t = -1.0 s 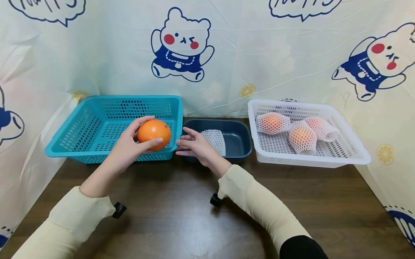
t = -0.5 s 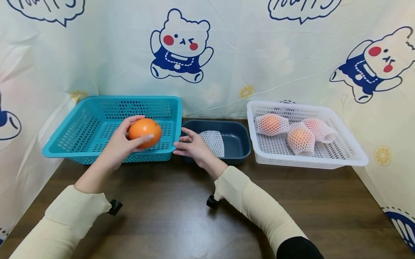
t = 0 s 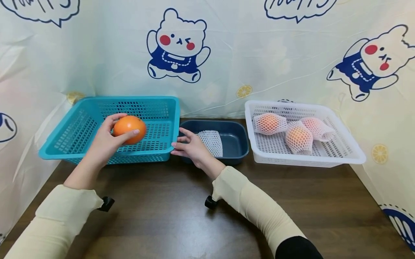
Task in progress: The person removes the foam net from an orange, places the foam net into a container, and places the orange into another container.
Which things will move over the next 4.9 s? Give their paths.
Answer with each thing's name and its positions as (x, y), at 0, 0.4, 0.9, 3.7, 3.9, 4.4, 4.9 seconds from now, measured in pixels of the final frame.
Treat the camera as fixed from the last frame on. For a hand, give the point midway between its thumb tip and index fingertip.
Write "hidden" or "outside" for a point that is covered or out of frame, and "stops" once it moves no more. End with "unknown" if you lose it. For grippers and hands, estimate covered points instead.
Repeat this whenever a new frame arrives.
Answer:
orange: (130, 129) (119, 128) (106, 130) hidden (96, 144) stops
left hand: (124, 122) (113, 120) (102, 121) unknown
right hand: (170, 135) (170, 135) (170, 135) (170, 136) (170, 138) (173, 143) (181, 146)

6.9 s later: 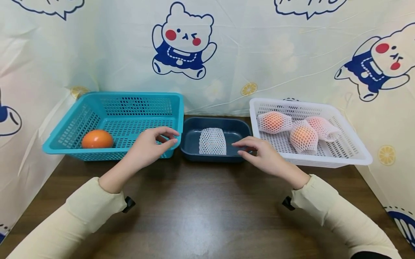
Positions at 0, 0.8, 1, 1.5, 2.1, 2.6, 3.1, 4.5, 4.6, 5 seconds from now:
left hand: (171, 139) (195, 144) (200, 146) (209, 150) (228, 147) (239, 139) (247, 138) (252, 139) stops
right hand: (230, 149) (257, 143) (262, 142) (276, 140) (296, 134) (305, 128) (304, 129) (300, 134) (302, 134) (305, 134)

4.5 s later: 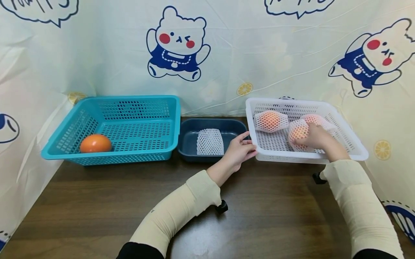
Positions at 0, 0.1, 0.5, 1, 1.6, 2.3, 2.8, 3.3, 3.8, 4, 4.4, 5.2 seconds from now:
orange: (300, 135) (301, 135) (304, 134) (304, 132) (302, 128) (293, 128) (281, 131) (266, 135) (255, 140) (252, 144) (246, 149) (230, 165)
white foam net: (299, 135) (300, 135) (303, 135) (304, 134) (301, 129) (292, 129) (279, 131) (265, 135) (254, 143) (251, 146) (245, 150) (229, 165)
left hand: (248, 138) (248, 138) (248, 138) (248, 138) (248, 138) (247, 140) (245, 139) (237, 135) (227, 136) (225, 138) (217, 143) (205, 152)
right hand: (296, 132) (298, 132) (301, 132) (301, 131) (296, 127) (287, 127) (272, 129) (256, 132) (246, 138) (243, 141) (236, 147) (221, 163)

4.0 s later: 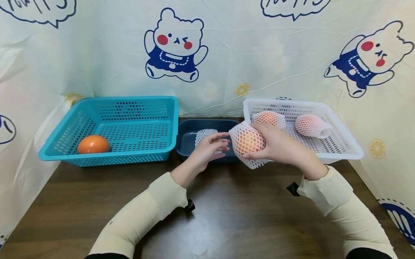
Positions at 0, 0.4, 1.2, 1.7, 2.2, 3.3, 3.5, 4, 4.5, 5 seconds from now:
orange: (249, 143) (243, 149) (227, 165) (219, 172) (214, 178) (214, 186) (215, 188) (215, 188) (212, 186) (210, 187)
white foam net: (248, 145) (242, 150) (226, 165) (218, 172) (213, 177) (214, 183) (214, 185) (214, 185) (212, 184) (210, 184)
left hand: (223, 138) (215, 143) (203, 152) (200, 155) (199, 162) (203, 172) (203, 172) (204, 171) (204, 174) (200, 174)
right hand: (241, 141) (234, 147) (219, 163) (212, 170) (207, 176) (206, 176) (208, 178) (210, 172) (207, 174) (206, 181)

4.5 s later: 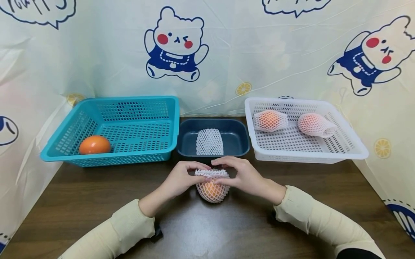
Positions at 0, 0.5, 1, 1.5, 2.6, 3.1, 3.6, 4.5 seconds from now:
white foam net: (213, 184) (211, 184) (213, 185) (213, 185) (212, 178) (211, 177) (212, 171) (209, 159)
right hand: (208, 174) (207, 181) (212, 176) (208, 181) (210, 180) (210, 180) (211, 171) (209, 165)

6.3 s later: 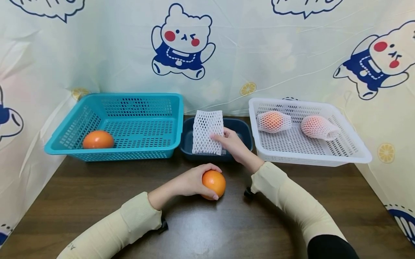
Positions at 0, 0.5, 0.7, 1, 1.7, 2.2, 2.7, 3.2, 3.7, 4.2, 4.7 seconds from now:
white foam net: (208, 132) (203, 132) (201, 133) (199, 134) (200, 137) stops
right hand: (205, 132) (201, 129) (199, 129) (197, 131) (199, 131) (199, 139) (200, 146) (195, 146) (194, 147) (195, 143) (197, 141)

